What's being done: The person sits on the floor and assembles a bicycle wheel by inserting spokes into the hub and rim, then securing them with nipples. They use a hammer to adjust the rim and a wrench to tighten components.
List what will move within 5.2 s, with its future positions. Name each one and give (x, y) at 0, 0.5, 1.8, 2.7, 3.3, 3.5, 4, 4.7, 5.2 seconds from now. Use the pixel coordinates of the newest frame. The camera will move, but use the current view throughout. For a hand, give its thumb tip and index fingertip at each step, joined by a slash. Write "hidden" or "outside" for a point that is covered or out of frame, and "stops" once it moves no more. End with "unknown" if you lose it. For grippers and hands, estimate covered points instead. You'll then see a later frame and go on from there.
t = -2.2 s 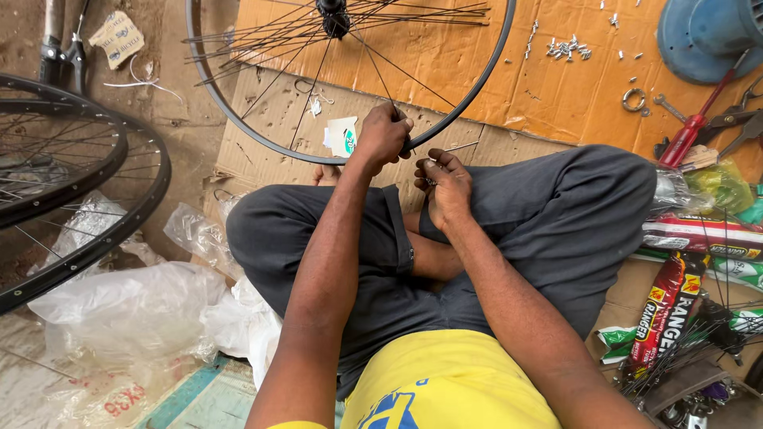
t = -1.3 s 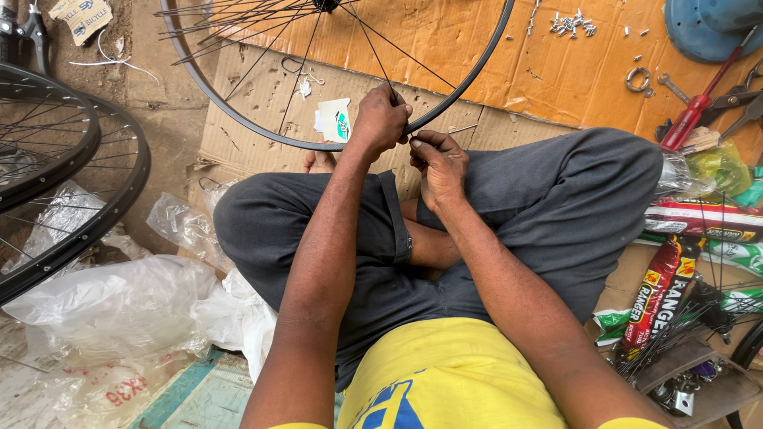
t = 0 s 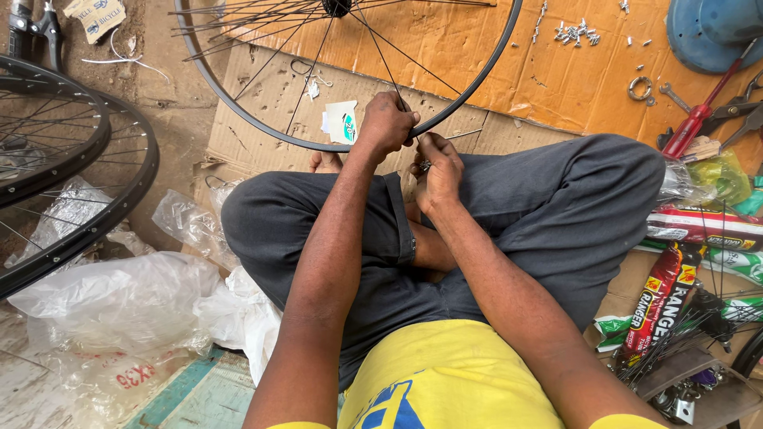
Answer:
partly laced black bicycle wheel: (346, 12) (343, 8) (337, 4) (333, 6) (336, 11) (332, 10) (332, 6) (325, 0) outside
handful of silver spoke nipples: (424, 166) (420, 160) (445, 153) (434, 156) hidden hidden hidden hidden (520, 51)
left hand: (416, 113)/(405, 119) (414, 112)/(405, 117) (377, 108)/(360, 102) (412, 132)/(419, 121) (413, 137)/(420, 125) (412, 132)/(421, 121) (411, 134)/(419, 122) (428, 138)/(417, 117) (414, 145)/(407, 143)
right hand: (426, 137)/(424, 137) (431, 135)/(425, 140) (453, 137)/(453, 126) (433, 139)/(432, 134) (443, 130)/(431, 135) (438, 133)/(436, 129) (436, 132)/(435, 127) (444, 123)/(435, 123) (522, 33)/(522, 21)

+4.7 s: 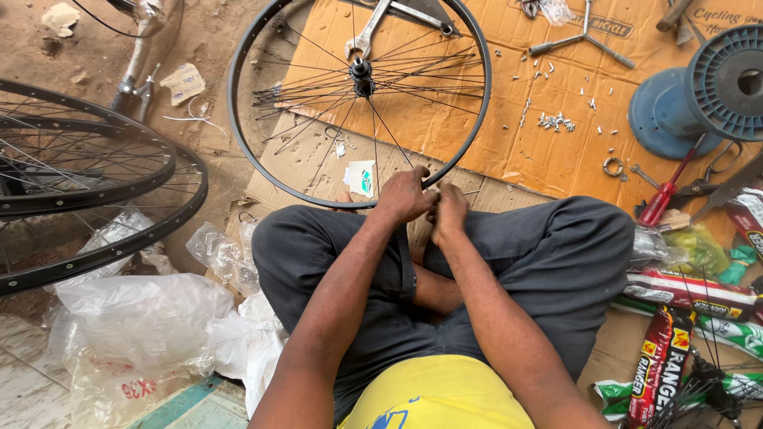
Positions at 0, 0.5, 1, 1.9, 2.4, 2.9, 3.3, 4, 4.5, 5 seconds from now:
partly laced black bicycle wheel: (360, 83) (371, 77) (369, 72) (369, 75) (371, 79) (379, 81) (370, 79) (380, 85) (372, 84) (371, 82)
handful of silver spoke nipples: hidden (512, 131) (504, 121) (506, 124) (512, 117) (506, 143) (473, 172) (456, 189) (444, 201) (439, 201)
left hand: (432, 194)/(424, 177) (420, 198)/(413, 196) (397, 80)/(402, 89) (390, 72)/(396, 75) (418, 130)/(420, 124) (446, 150)/(449, 159) (448, 145)/(442, 154) (437, 163)/(428, 172) stops
right hand: (449, 185)/(441, 185) (513, 118)/(513, 110) (502, 106)/(503, 98) (508, 107)/(508, 99) (507, 114)/(512, 104) (507, 120)/(508, 121) (475, 154)/(476, 154) (446, 187)/(447, 184) (442, 186)/(443, 184) (437, 188)/(438, 184)

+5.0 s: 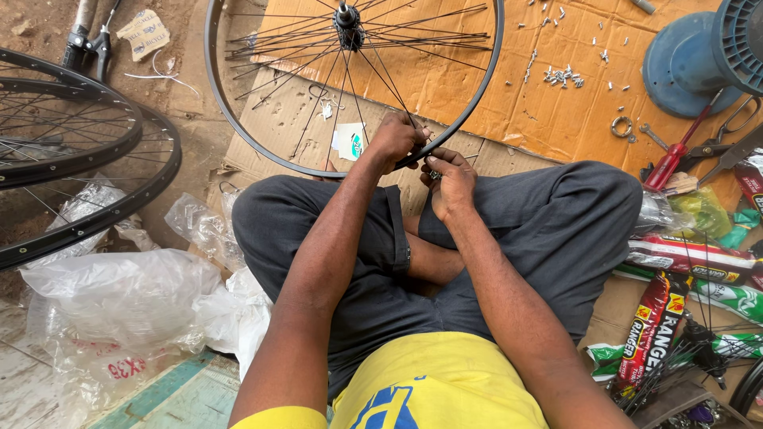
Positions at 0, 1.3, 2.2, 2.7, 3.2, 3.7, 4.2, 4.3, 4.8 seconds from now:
handful of silver spoke nipples: (433, 174) (432, 177) hidden hidden hidden hidden hidden hidden (467, 148)
left hand: (429, 128)/(420, 136) (431, 130)/(426, 140) (428, 130)/(420, 138) (424, 130)/(420, 138) (428, 132)/(420, 140) (427, 132)/(416, 140) (428, 133)/(415, 140) (426, 129)/(409, 135) (394, 164)/(393, 160)
right hand: (430, 160)/(431, 155) (433, 159)/(437, 151) (433, 148)/(433, 145) (436, 146)/(426, 149) (434, 149)/(429, 147) (432, 152)/(431, 142) (433, 152)/(431, 145) (429, 151)/(427, 146) (472, 131)/(474, 124)

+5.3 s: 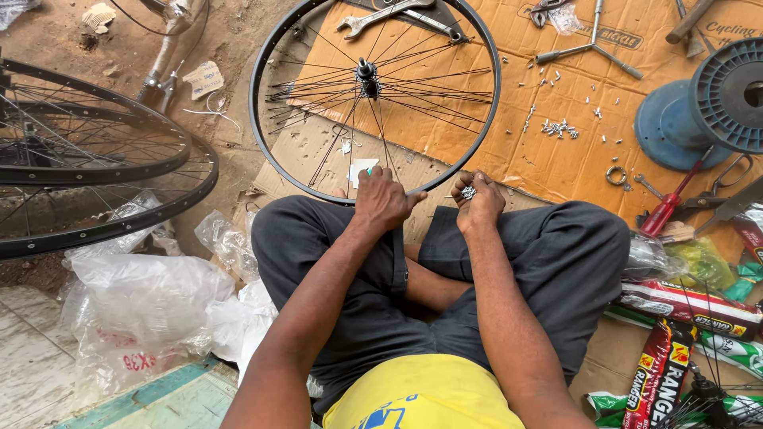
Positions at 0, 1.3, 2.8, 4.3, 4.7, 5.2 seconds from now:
handful of silver spoke nipples: (467, 192) (464, 195) (440, 212) (439, 202) hidden hidden
left hand: (418, 196)/(392, 198) (437, 177)/(431, 182) (434, 167)/(427, 174) (435, 163)/(430, 173) (433, 162)/(425, 167) (442, 168)/(436, 178)
right hand: (479, 176)/(474, 171) (471, 177)/(471, 175) (438, 196)/(439, 193) (440, 187)/(440, 186) (439, 187)/(438, 186) (450, 188)/(454, 186)

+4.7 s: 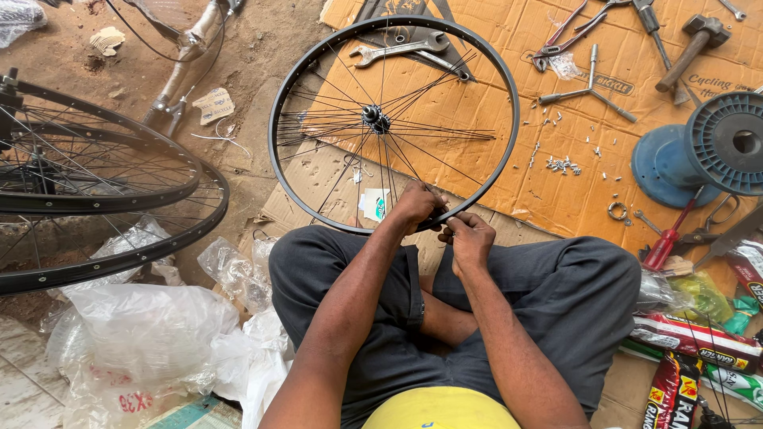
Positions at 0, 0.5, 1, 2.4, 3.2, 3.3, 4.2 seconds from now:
left hand: (444, 195)/(436, 199) (452, 201)/(446, 210) (449, 199)/(443, 207) (435, 187)/(425, 187) (457, 211)/(446, 217) stops
right hand: (450, 219)/(449, 218) (460, 220)/(464, 218) (457, 222)/(459, 218) (462, 226)/(460, 221) stops

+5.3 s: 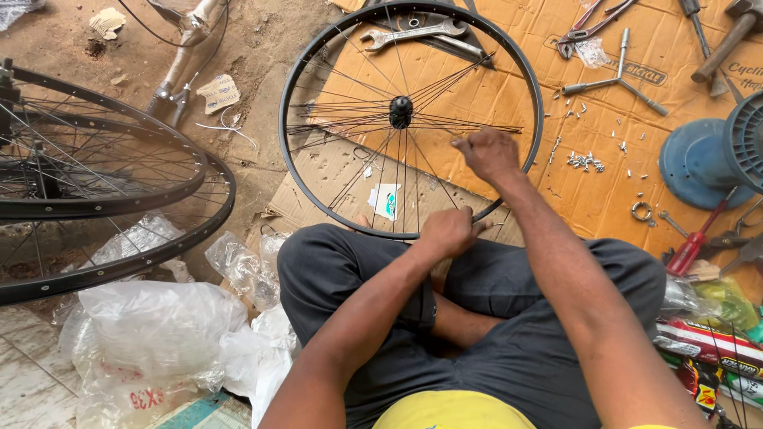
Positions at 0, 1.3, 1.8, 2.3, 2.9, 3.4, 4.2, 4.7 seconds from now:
partly laced black bicycle wheel: (409, 116) (412, 105) (413, 103) (411, 101) (420, 95) (413, 91) stops
bunch of steel wrenches: (417, 35) (417, 35) (417, 35) (417, 35) (417, 35) (430, 17) outside outside
left hand: (483, 217)/(464, 218) (436, 147)/(420, 157) (438, 143)/(412, 123) (433, 143)/(401, 126) (435, 143)/(430, 137) (435, 134)/(430, 133) (438, 134)/(435, 132) (427, 123)/(422, 125)
right hand: (450, 140)/(474, 153) (459, 127)/(454, 137) (416, 83)/(418, 89) (425, 85)/(418, 100) (444, 67)/(441, 70) (454, 28)/(458, 20) outside (410, 66)/(413, 74)

